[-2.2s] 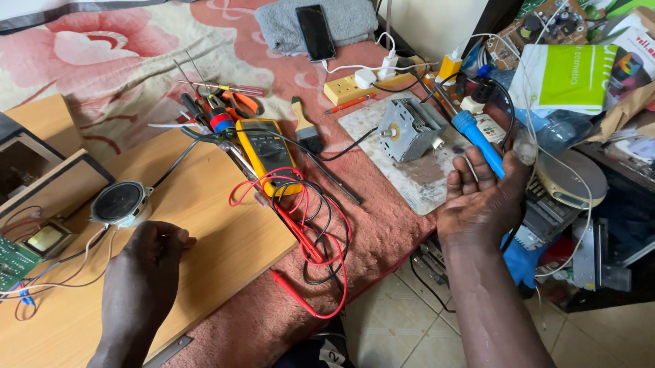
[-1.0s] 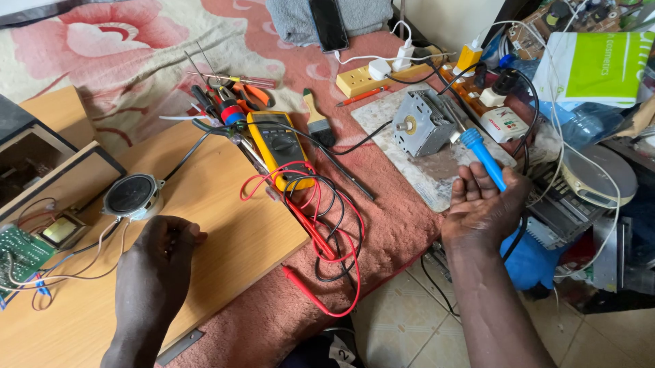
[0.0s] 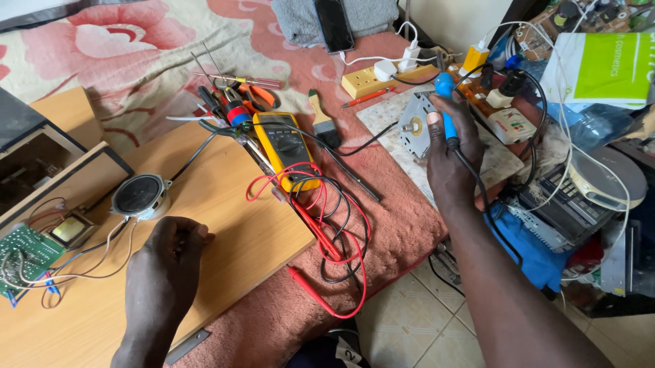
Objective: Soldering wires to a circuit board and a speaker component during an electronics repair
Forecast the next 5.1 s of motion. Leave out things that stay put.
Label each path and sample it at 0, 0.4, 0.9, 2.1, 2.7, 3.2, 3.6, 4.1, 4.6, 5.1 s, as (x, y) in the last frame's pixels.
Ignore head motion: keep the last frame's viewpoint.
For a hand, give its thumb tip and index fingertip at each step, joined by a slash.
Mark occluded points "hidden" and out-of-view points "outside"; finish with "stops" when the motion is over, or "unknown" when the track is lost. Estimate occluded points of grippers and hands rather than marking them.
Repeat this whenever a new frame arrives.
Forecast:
blue soldering iron: (446, 97) (459, 96) (462, 99) (301, 115) (228, 163) (224, 166) (223, 156) (251, 184) (248, 186) (250, 189)
grey metal magnetron: (421, 124) (422, 121) (420, 121) (268, 138) (208, 182) (205, 182) (210, 175) stops
left hand: (204, 230)/(201, 239) (202, 229)/(199, 238) (204, 230)/(200, 239) (196, 232)/(194, 238) (174, 219)/(183, 223) (163, 213)/(173, 218) (175, 210)/(184, 213) (178, 216)/(188, 221) (179, 217)/(188, 221) (196, 218)/(201, 228)
right hand: (435, 114)/(431, 104) (420, 131)/(446, 102) (422, 133)/(444, 103) (265, 168)/(278, 127) (193, 208)/(202, 172) (189, 207)/(196, 175) (199, 189)/(204, 156) (282, 189)/(274, 199) (266, 187)/(259, 184) (259, 196)/(255, 177)

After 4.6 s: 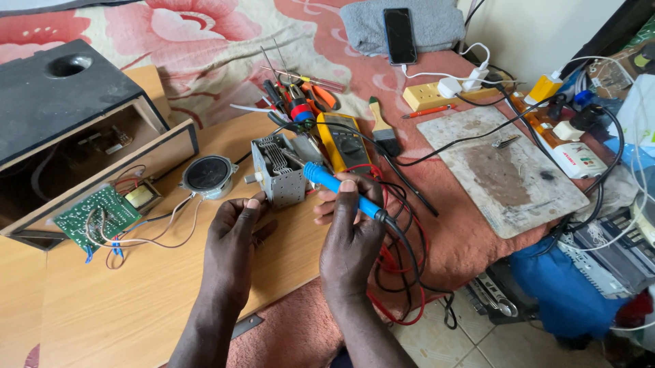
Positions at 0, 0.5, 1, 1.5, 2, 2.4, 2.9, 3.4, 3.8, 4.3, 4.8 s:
thin solder wire: hidden hidden hidden hidden hidden (195, 212) (189, 220) (205, 223) (203, 218) hidden hidden
left hand: (251, 201)/(257, 207) (266, 205)/(267, 216) (263, 204)/(267, 211) (241, 208)/(245, 214) (193, 202)/(197, 200) (194, 222)/(201, 223) (80, 257)/(96, 274) (49, 257)/(23, 227) (38, 233)/(44, 226) (39, 228)/(46, 234) (32, 220)/(24, 211)
right hand: (351, 185)/(340, 181) (340, 192)/(332, 173) (319, 190)/(317, 189) (246, 241)/(250, 230) (211, 219)/(209, 205) (199, 222)/(197, 215) (198, 229)/(194, 221) (214, 231)/(215, 231) (216, 222)/(217, 219) (214, 232)/(212, 229) (211, 229)/(215, 226)

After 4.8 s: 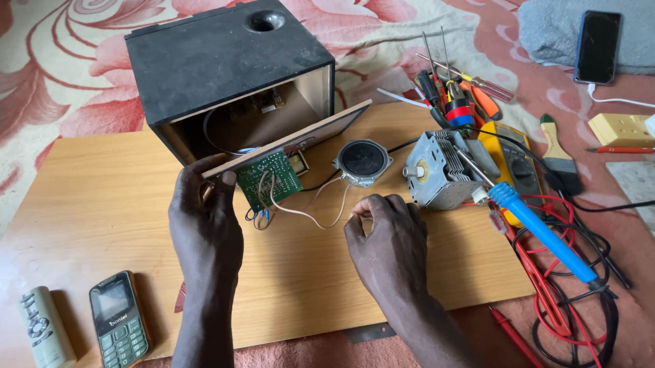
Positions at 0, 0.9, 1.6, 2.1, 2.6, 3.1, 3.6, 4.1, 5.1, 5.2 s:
wooden speaker box panel: (292, 139) (291, 139) (288, 136) (288, 137) (289, 138) (289, 139) (297, 137) (301, 135) (306, 136) (306, 137)
green circuit board: (268, 180) (269, 181) (272, 171) (270, 173) (269, 175) (268, 177) (274, 176) (279, 175) (282, 178) (285, 178)
left hand: (228, 168)/(221, 157) (233, 174)/(235, 167) (235, 159)/(226, 170) unknown
right hand: (355, 218)/(359, 216) (357, 218)/(357, 216) (417, 171)/(420, 163) (441, 154)/(442, 151) (415, 162)/(417, 159) (374, 176)/(374, 171) (355, 163)/(357, 155) (354, 153)/(354, 142) (298, 203)/(290, 199) (295, 211)/(286, 209)

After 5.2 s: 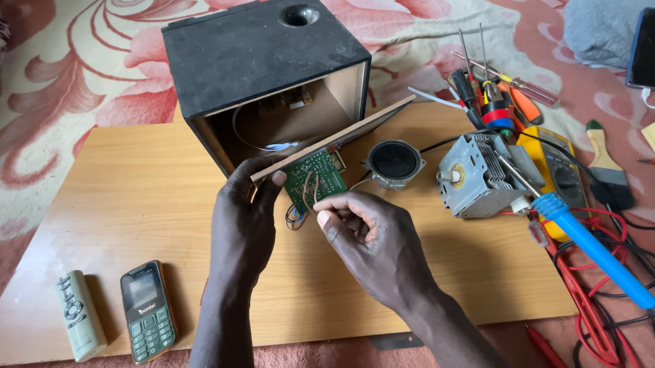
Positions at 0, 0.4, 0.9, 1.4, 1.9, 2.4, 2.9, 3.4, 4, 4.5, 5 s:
left hand: (283, 172)/(287, 163) (281, 173)/(284, 165) (318, 197)/(258, 139) (310, 192)/(276, 145) (311, 190)/(282, 147) (311, 191)/(280, 146) (312, 190)/(281, 145) (284, 176)/(290, 155) (276, 191)/(288, 163) (271, 191)/(286, 162) (278, 188)/(293, 162)
right hand: (324, 214)/(315, 211) (362, 211)/(329, 178) (349, 201)/(343, 169) (338, 189)/(331, 186) (332, 183)/(329, 187) (331, 181)/(329, 187) (332, 179)/(330, 183) (333, 174)/(331, 176) (322, 181)/(321, 178) (323, 183)/(322, 176) (327, 179)/(326, 177)

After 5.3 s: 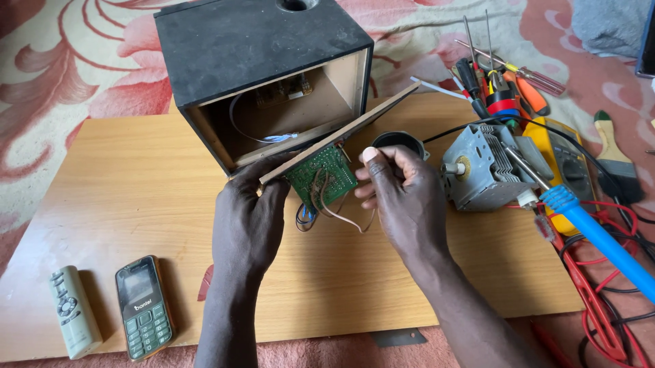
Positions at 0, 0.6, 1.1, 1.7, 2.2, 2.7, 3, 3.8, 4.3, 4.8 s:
wooden speaker box panel: (341, 132) (338, 126) (316, 119) (326, 123) (325, 124) (325, 123) (326, 123) (327, 122) (333, 122) (339, 132)
green circuit board: (320, 177) (319, 170) (307, 154) (315, 161) (316, 161) (316, 161) (316, 160) (316, 161) (313, 167) (311, 172)
left hand: (279, 180)/(296, 155) (279, 171)/(287, 152) (275, 156)/(280, 150) (275, 174)/(285, 155) (275, 175)/(285, 158) (276, 174)/(285, 155) (277, 175)/(285, 156) (277, 173)/(286, 155) (265, 171)/(270, 168) (273, 165)/(275, 149)
right hand: (366, 154)/(359, 161) (373, 155)/(366, 152) (328, 178)/(354, 146) (329, 186)/(347, 166) (328, 185)/(345, 164) (330, 186)/(341, 161) (328, 185)/(342, 160) (327, 184)/(342, 159) (331, 186)/(342, 154) (361, 176)/(358, 153)

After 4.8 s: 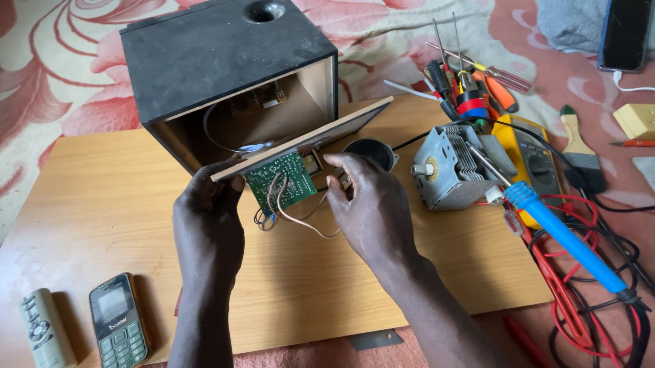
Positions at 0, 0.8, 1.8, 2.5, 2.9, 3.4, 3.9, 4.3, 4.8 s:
blue soldering iron: (539, 213) (539, 213) (539, 213) (542, 209) (577, 180) (390, 189) (380, 179) (375, 179) (375, 178)
left hand: (243, 175)/(243, 158) (241, 179)/(228, 155) (265, 181)/(263, 181) (266, 179)/(265, 179) (266, 180)/(265, 177) (265, 180)/(265, 173) (266, 185)/(265, 176) stops
right hand: (332, 181)/(328, 158) (326, 174)/(319, 161) (423, 183)/(404, 204) (569, 214)/(536, 227) (627, 212)/(596, 205) (430, 191)/(410, 186) (412, 178)/(398, 175) (405, 177)/(390, 173) (406, 177)/(391, 173)

